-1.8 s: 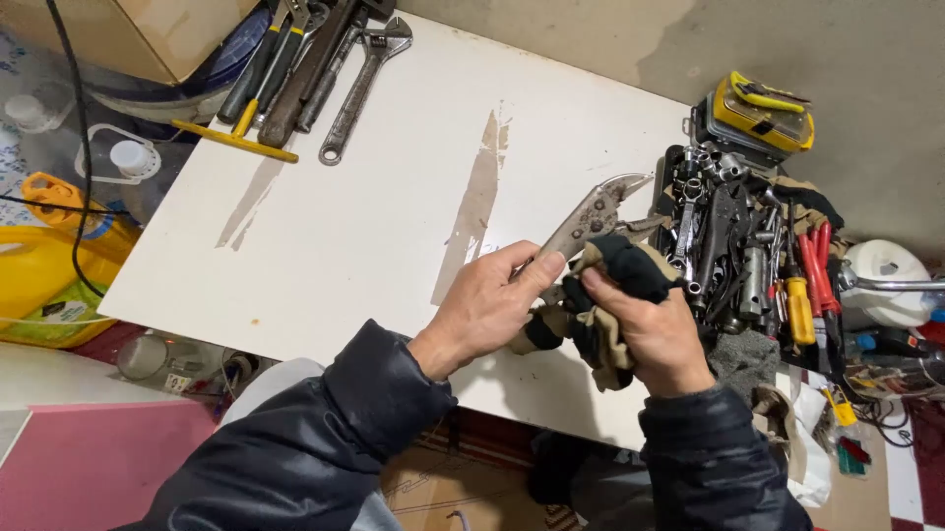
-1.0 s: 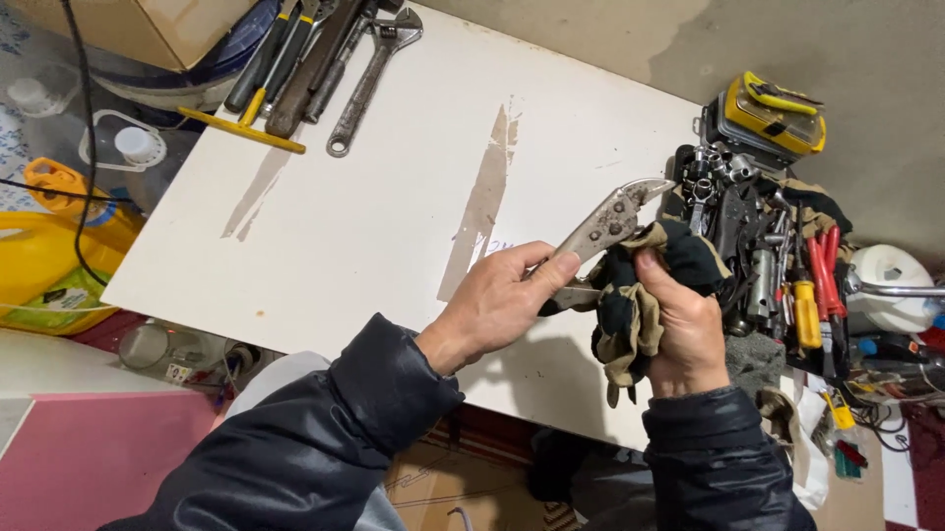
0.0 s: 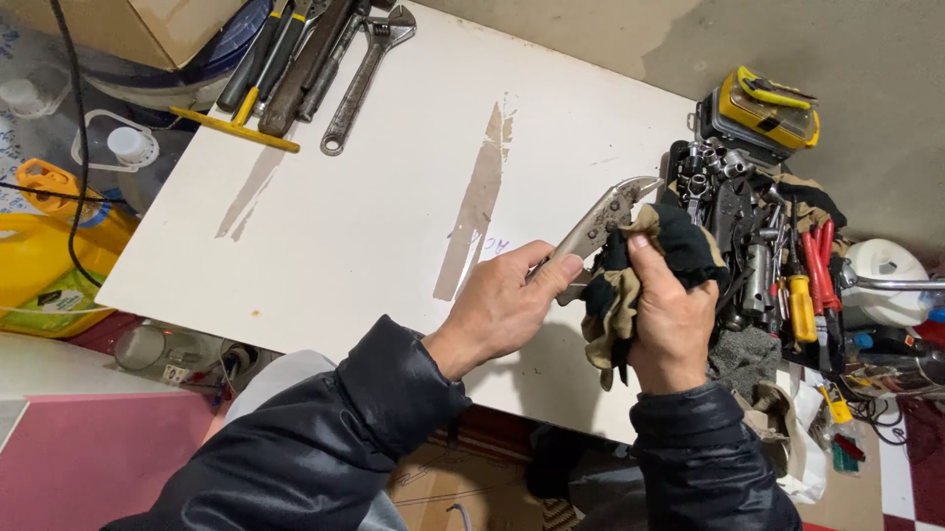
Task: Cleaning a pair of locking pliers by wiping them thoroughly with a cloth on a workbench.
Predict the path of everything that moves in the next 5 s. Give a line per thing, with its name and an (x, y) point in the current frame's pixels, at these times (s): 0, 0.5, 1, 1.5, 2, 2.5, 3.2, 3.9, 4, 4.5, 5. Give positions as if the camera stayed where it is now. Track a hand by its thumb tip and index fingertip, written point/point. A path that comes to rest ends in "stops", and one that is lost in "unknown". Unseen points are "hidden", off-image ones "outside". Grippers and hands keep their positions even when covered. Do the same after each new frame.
metal locking pliers: (583, 240) (575, 223) (566, 216) (540, 193) (541, 198) (565, 217) (553, 191) (573, 213) (567, 208) (549, 202) (543, 201)
black and tan cloth: (638, 273) (611, 308) (659, 291) (577, 338) (603, 315) (594, 274) (644, 305) (600, 299) (617, 289) (557, 272) (543, 285)
left hand: (576, 252)/(567, 288) (556, 236)/(551, 268) (547, 232)/(540, 263) (523, 204)/(521, 240) (522, 209)/(521, 247) (552, 234)/(549, 267) (535, 207)/(542, 250) (549, 230)/(548, 261) (547, 226)/(547, 259) (529, 206)/(527, 282) (516, 206)/(525, 275)
right hand: (632, 239)/(635, 231) (586, 302)/(591, 285) (657, 255)/(658, 250) (600, 326)/(620, 288) (605, 325)/(614, 305) (572, 285)/(602, 243) (645, 312)/(641, 255) (612, 282)/(618, 216) (644, 272)/(669, 219) (549, 278)/(558, 241) (546, 291)/(540, 262)

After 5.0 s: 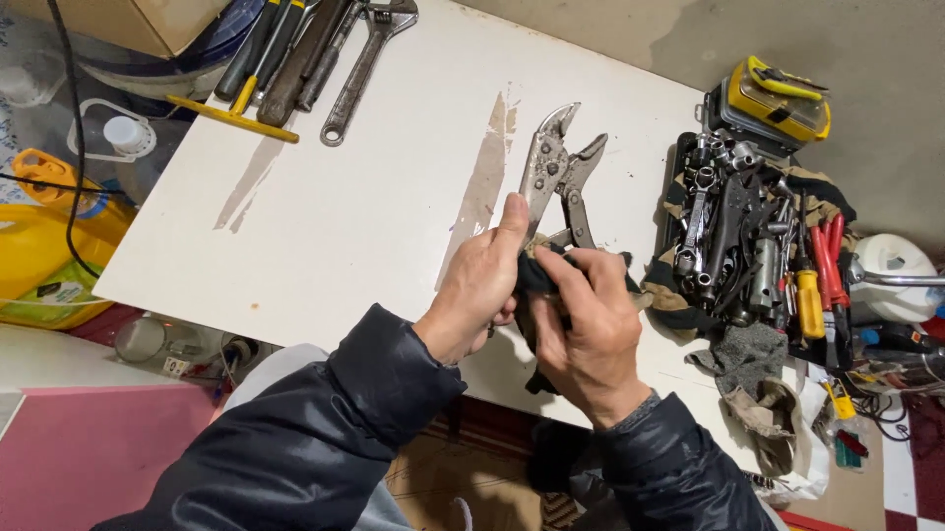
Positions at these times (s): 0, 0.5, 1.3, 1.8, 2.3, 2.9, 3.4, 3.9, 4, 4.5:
metal locking pliers: (543, 192) (545, 186) (532, 182) (557, 194) (554, 194) (559, 195) (562, 197) (552, 193) (556, 197) (562, 197)
black and tan cloth: (543, 277) (549, 266) (566, 292) (562, 285) (556, 278) (571, 280) (572, 284) (555, 290) (566, 282) (572, 282)
left hand: (516, 196)/(524, 267) (510, 194)/(531, 265) (500, 178)/(524, 255) (530, 200)/(539, 276) (525, 203)/(536, 269) (534, 209)/(542, 275) (530, 209)/(539, 271) (525, 206)/(534, 264) (530, 203)/(540, 267) (529, 208)/(538, 276)
right hand: (546, 283)/(540, 254) (549, 270)/(555, 240) (584, 285)/(575, 256) (585, 262)/(581, 241) (562, 271)/(559, 247) (592, 248)/(590, 228) (591, 254)/(587, 238) (561, 267)/(555, 254) (580, 255)/(576, 243) (595, 254)/(592, 238)

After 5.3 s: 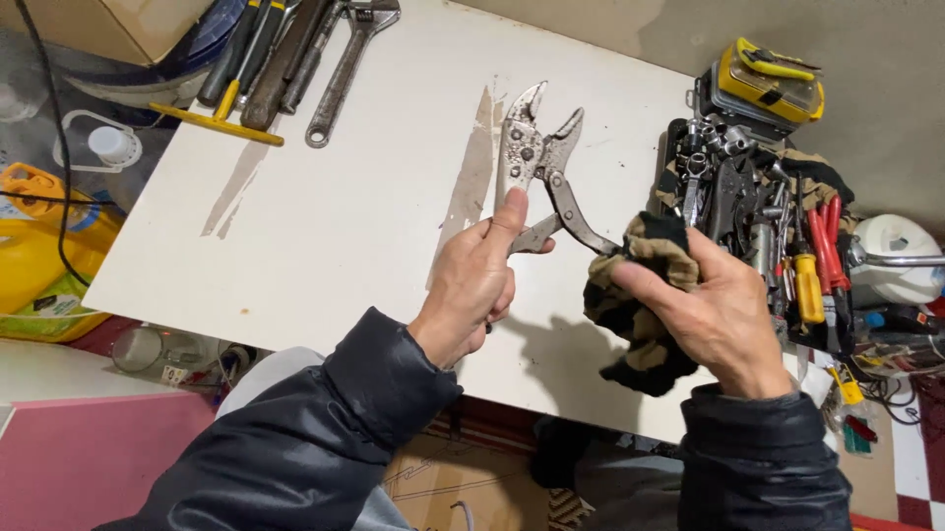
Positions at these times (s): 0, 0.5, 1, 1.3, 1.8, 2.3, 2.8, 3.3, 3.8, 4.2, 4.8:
metal locking pliers: (527, 181) (530, 192) (486, 220) (492, 209) (513, 202) (518, 200) (521, 208) (514, 201) (519, 199) (508, 197) (524, 208)
black and tan cloth: (645, 295) (665, 323) (537, 343) (505, 378) (625, 281) (559, 267) (568, 262) (557, 263) (540, 271) (547, 304) (533, 257)
left hand: (518, 190)/(531, 246) (538, 208)/(493, 255) (533, 205)/(527, 257) (488, 174)/(520, 181) (503, 165)/(554, 171) (507, 167)/(558, 179) (522, 179)/(566, 183) (508, 163)/(564, 178) (511, 168)/(562, 184) (487, 159)/(537, 171) (514, 175)/(559, 192)
right hand: (616, 266)/(630, 245) (634, 307)/(633, 272) (529, 331)/(566, 353) (487, 365)/(514, 345) (622, 266)/(656, 254) (573, 276)/(569, 237) (572, 261)/(583, 227) (563, 263)/(563, 236) (540, 274)/(542, 241) (549, 288)/(553, 263) (554, 262)/(541, 241)

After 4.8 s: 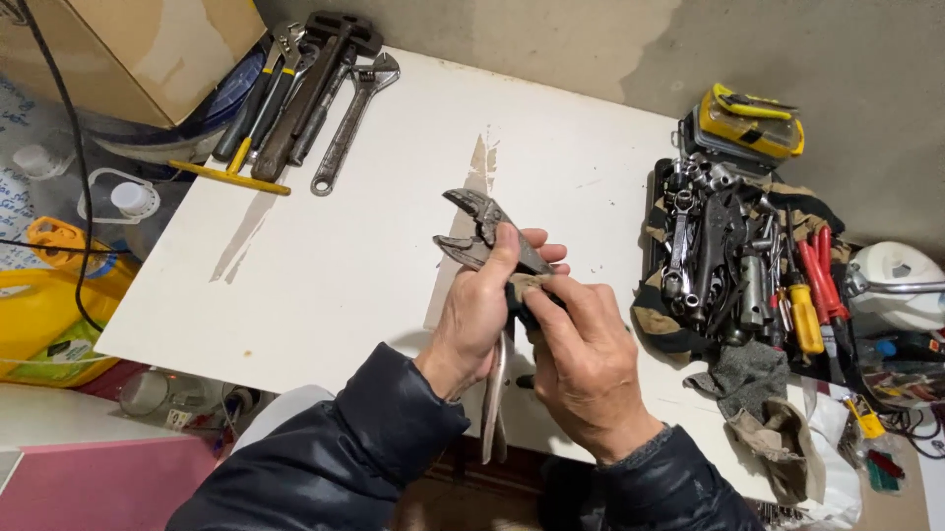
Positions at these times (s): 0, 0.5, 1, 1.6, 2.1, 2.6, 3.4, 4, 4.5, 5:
metal locking pliers: (515, 255) (509, 258) (511, 265) (514, 268) (518, 272) (517, 258) (440, 207) (463, 222) (496, 227) (506, 239)
black and tan cloth: (524, 302) (603, 333) (575, 321) (579, 321) (562, 394) (587, 332) (519, 357) (590, 249) (575, 323) (557, 302)
left hand: (504, 226)/(549, 239) (492, 221)/(540, 238) (493, 230)/(541, 248) (501, 238)/(552, 252) (509, 243)/(567, 267) (549, 276)/(508, 319) (453, 218)/(457, 249) (477, 223)/(477, 253) (513, 246)/(524, 263) (520, 250)/(508, 280)
right hand: (545, 307)/(531, 287) (644, 299)/(642, 272) (562, 336)/(566, 312) (562, 333)/(577, 328) (552, 371)/(547, 337) (569, 334)/(577, 298) (493, 410)/(494, 374) (616, 244)/(611, 193) (585, 298)/(563, 251) (571, 332)/(576, 301)

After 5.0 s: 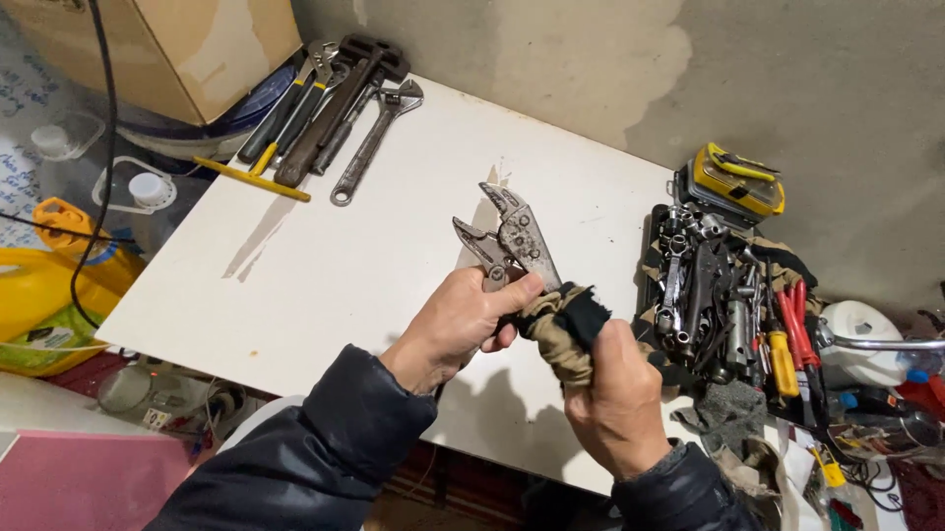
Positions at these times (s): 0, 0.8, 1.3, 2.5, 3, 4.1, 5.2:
metal locking pliers: (532, 265) (561, 288) (571, 295) (576, 269) (575, 267) (592, 344) (605, 364)
black and tan cloth: (569, 329) (571, 351) (616, 364) (622, 338) (612, 343) (637, 309) (629, 323)
left hand: (543, 277)/(529, 304) (573, 304)/(554, 347) (579, 306)/(525, 327) (540, 314)/(527, 356) (534, 307)/(520, 352) (570, 360)/(534, 398) (566, 373)/(538, 403)
right hand: (579, 358)/(588, 330) (572, 372)/(586, 351) (599, 367)/(585, 341) (596, 355)/(610, 315) (584, 357)/(595, 318) (626, 349)/(631, 279) (614, 338)/(625, 309)

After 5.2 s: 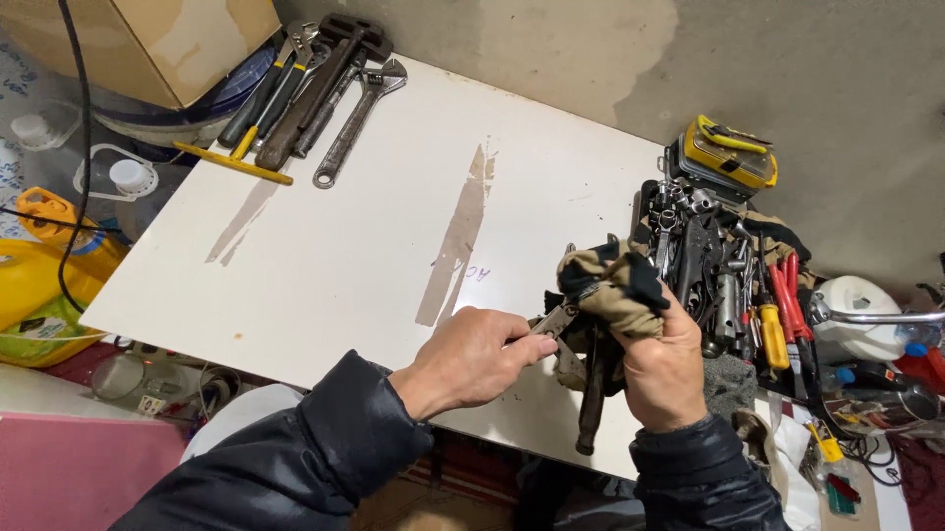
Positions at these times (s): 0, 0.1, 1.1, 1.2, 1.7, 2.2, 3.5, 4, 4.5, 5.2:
metal locking pliers: (588, 333) (597, 337) (589, 351) (586, 349) (566, 330) (565, 337) (567, 343) (591, 339) (601, 357) (593, 337)
black and tan cloth: (611, 291) (616, 279) (591, 296) (596, 296) (586, 300) (572, 307) (585, 288) (651, 275) (654, 289) (653, 287)
left hand: (548, 343)/(521, 374) (553, 343)/(524, 375) (548, 341)/(531, 355) (543, 340)/(532, 354) (538, 331)/(527, 350) (536, 344)/(531, 360) (545, 350)/(523, 362) (547, 349)/(535, 360) (547, 365)/(534, 382) (542, 341)/(535, 363)
right hand: (597, 307)/(607, 276) (608, 297)/(612, 266) (579, 314)/(588, 282) (577, 312)/(586, 279) (584, 330)/(586, 282) (557, 322)/(577, 303) (583, 297)/(593, 290) (636, 265)/(637, 255) (641, 286)/(657, 264) (636, 282)/(641, 276)

